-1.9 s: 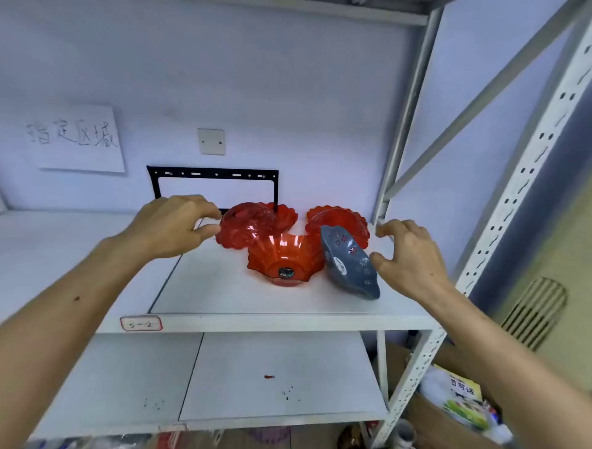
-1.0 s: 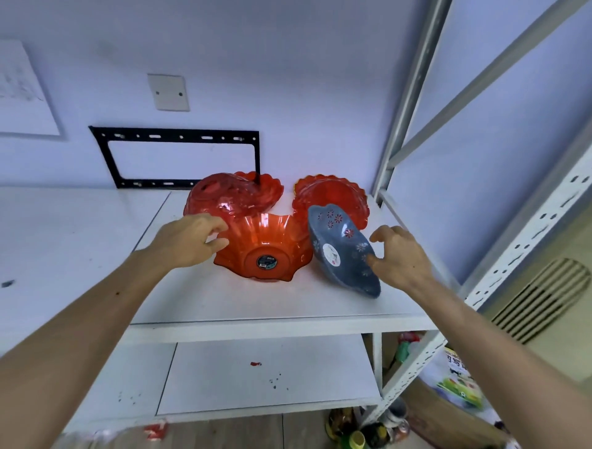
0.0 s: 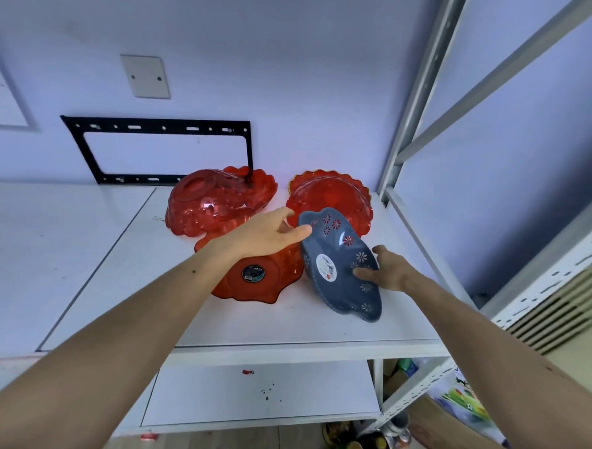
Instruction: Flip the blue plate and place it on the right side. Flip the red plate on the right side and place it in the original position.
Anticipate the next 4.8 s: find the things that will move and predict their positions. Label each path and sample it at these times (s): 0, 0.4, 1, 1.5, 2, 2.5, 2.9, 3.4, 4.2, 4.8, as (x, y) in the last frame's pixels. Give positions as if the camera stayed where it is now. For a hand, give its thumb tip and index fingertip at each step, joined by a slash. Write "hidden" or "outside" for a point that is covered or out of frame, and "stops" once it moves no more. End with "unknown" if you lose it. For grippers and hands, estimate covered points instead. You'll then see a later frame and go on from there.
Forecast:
blue flower-patterned plate: (339, 264) (344, 267) (363, 281) stops
red scalloped plate: (329, 199) (329, 199) (329, 199) (329, 199) (329, 207) (327, 206) (328, 180) (329, 144) (327, 192) (327, 189)
left hand: (311, 227)/(297, 210) (320, 249)/(314, 216) (323, 278)/(316, 233) (320, 242)/(308, 211) (312, 204)/(301, 205) (315, 199)/(302, 208) (303, 164)/(286, 174) (280, 115)/(288, 131) (298, 193)/(294, 188) (225, 162)/(226, 165)
right hand: (353, 272)/(371, 258) (366, 265)/(379, 260) (393, 264)/(403, 270) (382, 238)/(402, 242) (348, 205)/(364, 214) (344, 205)/(359, 213) (346, 195)/(358, 194) (379, 143)/(366, 152) (366, 204)/(360, 205) (301, 179)/(302, 176)

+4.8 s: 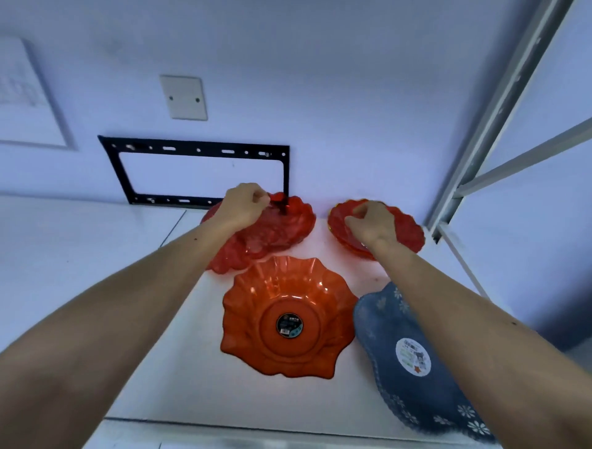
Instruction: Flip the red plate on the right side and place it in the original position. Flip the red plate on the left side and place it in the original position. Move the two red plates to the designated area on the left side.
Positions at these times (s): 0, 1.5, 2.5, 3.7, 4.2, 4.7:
red scalloped plate: (379, 228) (379, 228) (379, 228) (375, 230) (356, 220) (256, 209)
red scalloped plate: (245, 236) (226, 162) (270, 217) (271, 220) (245, 217) (113, 220)
left hand: (266, 196)/(266, 197) (194, 150)/(193, 153) (237, 219)/(227, 200) (256, 240)/(260, 233) (222, 239)/(225, 229) (71, 248)/(79, 241)
right hand: (350, 218)/(351, 212) (279, 170)/(275, 164) (313, 225)/(305, 210) (397, 249)/(389, 248) (385, 245)/(380, 241) (278, 233)/(276, 233)

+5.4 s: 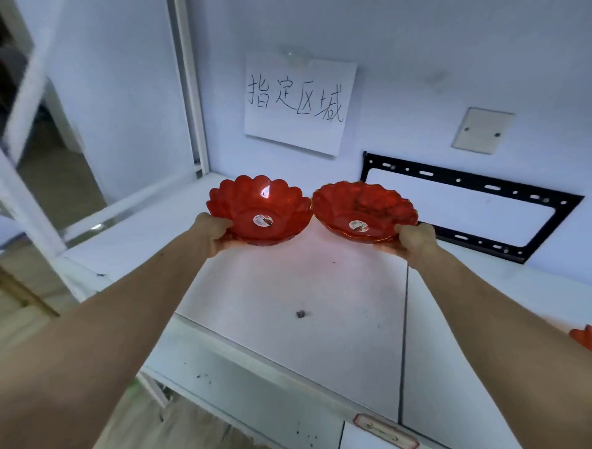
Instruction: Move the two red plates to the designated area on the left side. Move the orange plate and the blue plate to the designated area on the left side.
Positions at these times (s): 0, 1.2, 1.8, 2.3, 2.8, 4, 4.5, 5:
blue flower-patterned plate: outside outside outside outside outside outside outside (362, 305)
red scalloped plate: (364, 212) (304, 214) (310, 212) stops
red scalloped plate: (259, 209) (219, 186) stops
orange ruffled plate: (583, 336) (583, 336) (583, 336) (583, 336) (583, 336) outside (466, 342) (201, 292)
left hand: (236, 230)/(239, 224) (199, 197)/(207, 191) (199, 182)/(191, 171) (372, 245)/(366, 229) (578, 355)/(545, 321) (563, 374)/(542, 362) (399, 335)/(385, 324) (149, 287)/(143, 286)
right hand: (395, 234)/(391, 230) (312, 237)/(311, 231) (330, 243)/(334, 255) (554, 398)/(586, 401) outside outside outside (409, 348)/(431, 324)

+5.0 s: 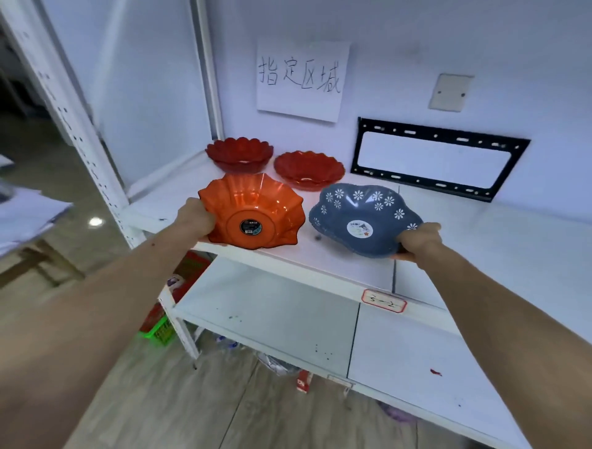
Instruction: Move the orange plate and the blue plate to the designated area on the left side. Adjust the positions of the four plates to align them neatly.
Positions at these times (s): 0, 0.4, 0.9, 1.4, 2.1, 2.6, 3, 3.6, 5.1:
blue flower-patterned plate: (364, 220) (312, 213) (289, 215) (280, 219) (273, 228) stops
orange ruffled plate: (252, 212) (202, 192) (201, 188) (191, 187) (189, 179) stops
left hand: (214, 210)/(206, 214) (172, 195)/(171, 201) (177, 186)/(174, 191) (168, 193)/(170, 192) (182, 148)/(175, 146) (206, 140)/(200, 137) (213, 153)/(214, 152) (211, 151)/(213, 149) (279, 169)/(282, 171)
right hand: (398, 243)/(413, 229) (338, 227)/(351, 216) (311, 229)/(325, 220) (297, 234)/(314, 232) (272, 159)/(291, 159) (255, 153)/(259, 167) (258, 160)/(251, 167) (258, 160)/(254, 166) (338, 177)/(333, 178)

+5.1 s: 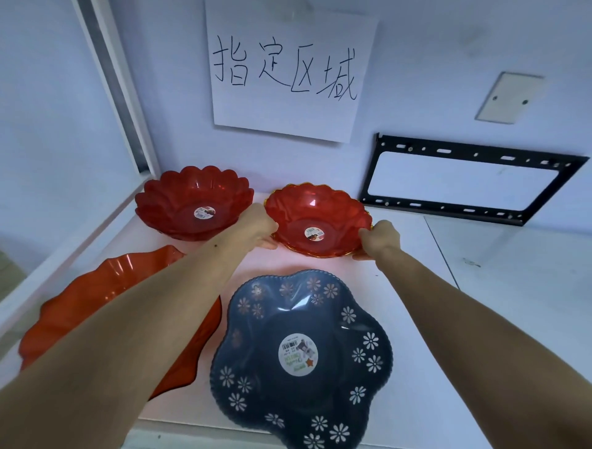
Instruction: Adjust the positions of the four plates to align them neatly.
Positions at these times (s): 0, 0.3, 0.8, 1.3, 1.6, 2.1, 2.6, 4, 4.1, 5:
blue flower-patterned plate: (301, 356) (301, 356) (301, 356) (301, 356) (304, 346) (306, 335) (315, 332) (309, 352) stops
orange ruffled plate: (116, 310) (116, 310) (116, 310) (116, 310) (116, 310) (116, 310) (116, 310) (113, 323) (112, 323) (117, 318)
left hand: (274, 228)/(274, 227) (277, 225)/(276, 224) (276, 222)/(274, 223) (257, 245)/(252, 255) (257, 289)/(254, 271) (242, 284)/(252, 275) (249, 295)/(251, 274) (79, 289)/(54, 292) (85, 286)/(51, 296) (65, 292)/(39, 296)
right hand: (368, 233)/(365, 238) (368, 231)/(366, 235) (366, 226)/(365, 237) (364, 266)/(373, 281) (361, 339)/(386, 350) (374, 325)/(385, 341) (377, 311)/(384, 321) (204, 328)/(214, 340) (209, 318)/(217, 337) (214, 307)/(215, 328)

